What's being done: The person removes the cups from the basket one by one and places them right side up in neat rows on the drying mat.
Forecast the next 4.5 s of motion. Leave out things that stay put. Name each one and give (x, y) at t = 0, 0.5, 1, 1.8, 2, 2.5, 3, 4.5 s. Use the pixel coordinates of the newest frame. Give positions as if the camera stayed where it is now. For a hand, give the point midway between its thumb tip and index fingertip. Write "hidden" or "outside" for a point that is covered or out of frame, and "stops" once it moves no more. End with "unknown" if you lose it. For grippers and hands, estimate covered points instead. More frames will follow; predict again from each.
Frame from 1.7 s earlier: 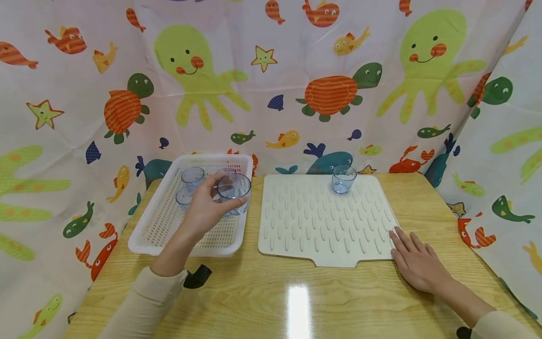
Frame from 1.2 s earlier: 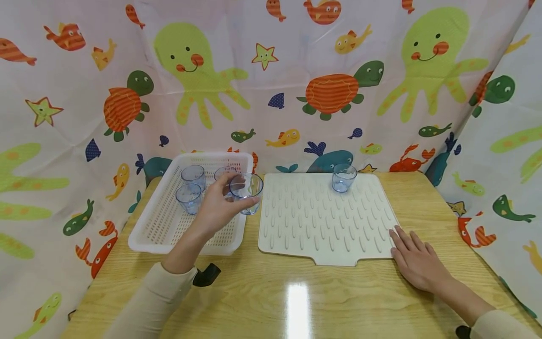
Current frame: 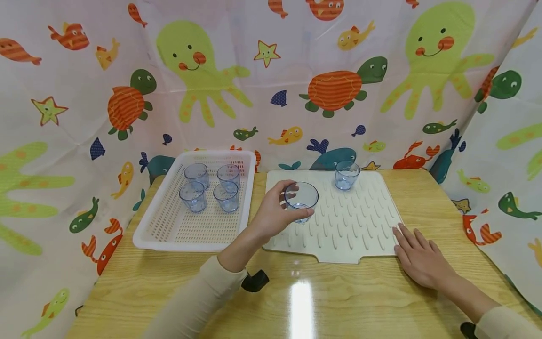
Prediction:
clear blue cup: (301, 202) (318, 205) (328, 203) (347, 195) (348, 195) (352, 200) (361, 202) (362, 201)
left hand: (306, 195) (323, 199) (333, 196) (351, 189) (351, 189) (353, 194) (363, 195) (353, 199)

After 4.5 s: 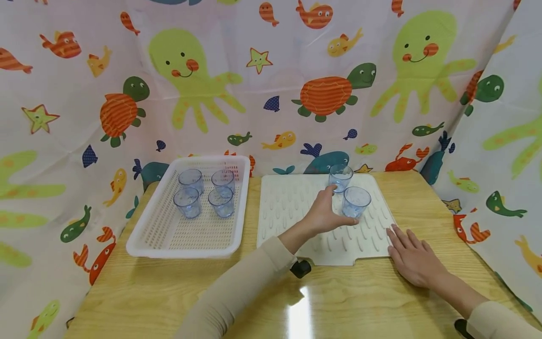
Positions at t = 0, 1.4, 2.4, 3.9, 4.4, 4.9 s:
left hand: (347, 201) (315, 210) (265, 201) (223, 188) (225, 194) (226, 199)

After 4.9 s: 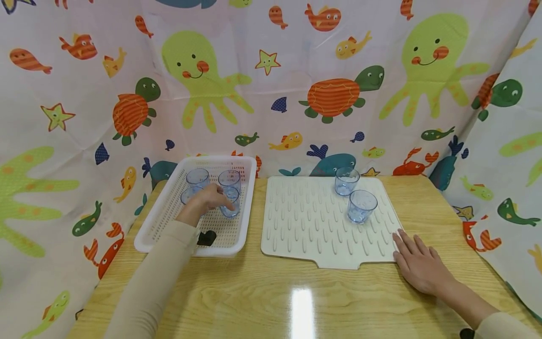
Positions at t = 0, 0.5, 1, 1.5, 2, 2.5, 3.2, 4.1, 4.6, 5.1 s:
clear blue cup: (229, 202) (228, 202) (224, 196) (222, 187) (219, 184) (222, 182) (239, 178) (261, 178) (274, 177) (288, 175)
left hand: (232, 199) (232, 198) (231, 190) (227, 180) (223, 178) (228, 176) (246, 173) (266, 172) (278, 172) (291, 168)

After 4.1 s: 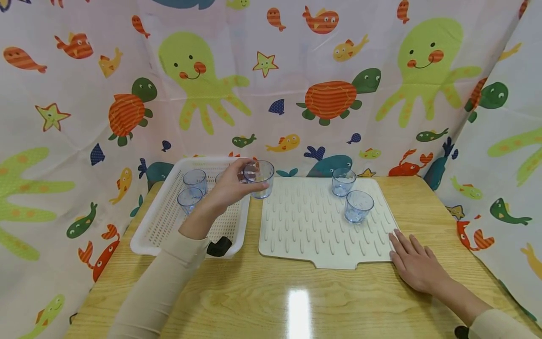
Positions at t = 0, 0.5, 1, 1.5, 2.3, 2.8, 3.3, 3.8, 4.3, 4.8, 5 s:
clear blue cup: (259, 178) (272, 178) (286, 175) (300, 167) (309, 173) (310, 176) (310, 181) stops
left hand: (264, 173) (275, 172) (289, 168) (302, 162) (311, 167) (312, 171) (312, 175) (313, 176) (314, 177) (309, 169) (306, 166)

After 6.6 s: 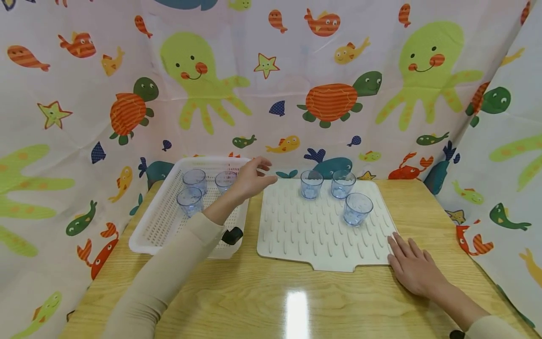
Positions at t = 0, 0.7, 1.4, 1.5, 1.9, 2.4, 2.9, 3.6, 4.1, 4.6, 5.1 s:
clear blue cup: (191, 202) (191, 202) (191, 202) (191, 202) (191, 202) (191, 202) (192, 202) (193, 200) (190, 193) (190, 181) (196, 179)
left hand: (277, 172) (246, 177) (206, 175) (200, 176) (192, 182) (192, 188) (195, 192) (197, 193) (193, 185) (195, 172) (200, 170)

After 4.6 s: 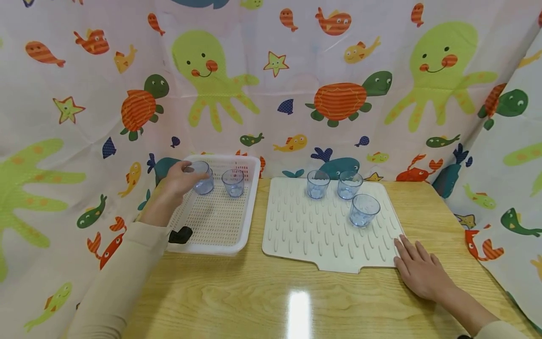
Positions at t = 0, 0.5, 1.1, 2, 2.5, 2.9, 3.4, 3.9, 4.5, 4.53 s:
clear blue cup: (198, 178) (204, 176) (216, 176) (237, 180) (248, 183) (259, 188) (271, 190) (285, 192) (298, 194) (299, 194)
left hand: (202, 169) (208, 167) (223, 169) (243, 172) (256, 176) (266, 180) (278, 183) (291, 185) (304, 186) (305, 187)

